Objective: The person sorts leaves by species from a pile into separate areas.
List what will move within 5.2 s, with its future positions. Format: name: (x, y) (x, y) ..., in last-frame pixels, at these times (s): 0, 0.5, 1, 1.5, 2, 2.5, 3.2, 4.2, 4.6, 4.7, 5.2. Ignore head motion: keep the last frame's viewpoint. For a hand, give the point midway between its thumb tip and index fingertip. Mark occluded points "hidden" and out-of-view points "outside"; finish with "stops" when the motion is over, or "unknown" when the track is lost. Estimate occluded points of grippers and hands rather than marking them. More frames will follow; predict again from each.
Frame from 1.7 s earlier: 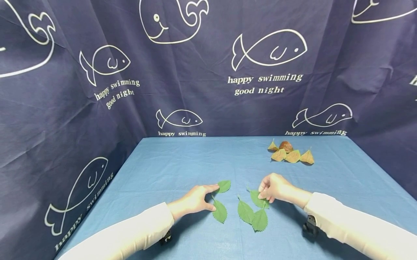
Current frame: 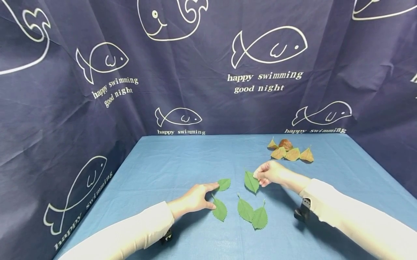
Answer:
green leaf: (251, 182) (249, 169) (245, 159) (241, 155) (239, 153) (237, 154) stops
right hand: (258, 178) (257, 165) (253, 158) (249, 153) (247, 152) (246, 153) (246, 153) (246, 152) (247, 152) (249, 151) (250, 154)

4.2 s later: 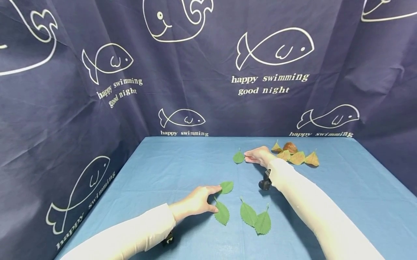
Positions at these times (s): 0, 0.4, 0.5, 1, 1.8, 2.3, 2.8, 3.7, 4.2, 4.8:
green leaf: (263, 223) (263, 223) (263, 223) (263, 223) (263, 223) (263, 223) (263, 223) (263, 223) (262, 222) (264, 214)
right hand: (250, 155) (251, 155) (252, 154) (254, 157) (258, 173) (265, 183) (270, 193) (271, 209) (272, 208) (277, 200)

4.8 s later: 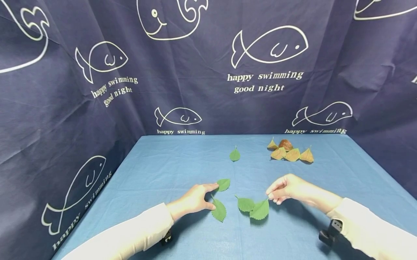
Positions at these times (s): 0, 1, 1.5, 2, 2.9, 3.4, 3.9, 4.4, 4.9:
green leaf: (260, 210) (257, 196) (249, 175) (243, 166) (232, 153) (226, 152) stops
right hand: (272, 196) (271, 183) (264, 166) (258, 158) (248, 150) (242, 150) (239, 150) (238, 151) (247, 151)

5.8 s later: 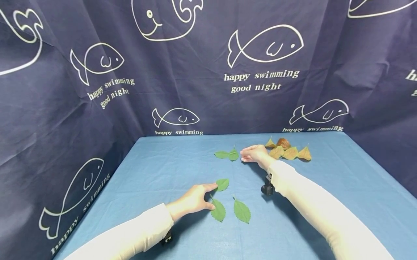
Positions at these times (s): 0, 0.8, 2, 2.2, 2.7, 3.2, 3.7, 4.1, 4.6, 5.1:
green leaf: (242, 211) (242, 211) (242, 211) (243, 213) (244, 212) (244, 211) (240, 208) (237, 203) (234, 197) (233, 186)
right hand: (246, 154) (236, 167) (238, 199) (240, 204) (242, 208) (241, 207) (240, 201) (239, 196) (238, 190) (239, 180)

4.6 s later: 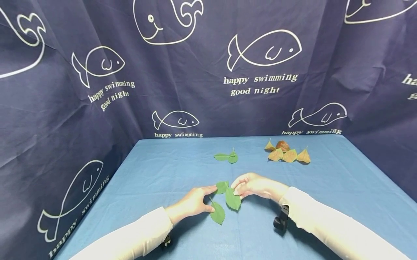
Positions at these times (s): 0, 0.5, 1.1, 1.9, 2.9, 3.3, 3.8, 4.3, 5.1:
green leaf: (233, 199) (232, 188) (236, 172) (234, 157) (238, 155) (241, 156) stops
right hand: (237, 192) (238, 183) (243, 167) (243, 154) (247, 151) (250, 152) (252, 153) (254, 153) (249, 160)

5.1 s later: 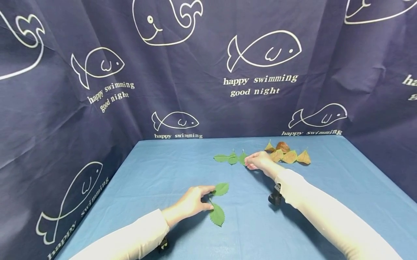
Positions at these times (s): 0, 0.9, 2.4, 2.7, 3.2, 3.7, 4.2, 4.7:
green leaf: (221, 189) (218, 188) (216, 191) (217, 189) (225, 180) (233, 171) (237, 166) (240, 166)
green leaf: (217, 214) (217, 214) (221, 206) (220, 200) (218, 191) (218, 180) (219, 177) (220, 168)
left hand: (218, 198) (222, 209) (217, 208) (217, 200) (214, 192) (214, 181) (215, 173) (216, 166)
right hand: (249, 161) (225, 179) (225, 188) (226, 186) (235, 178) (243, 171) (248, 167) (252, 166)

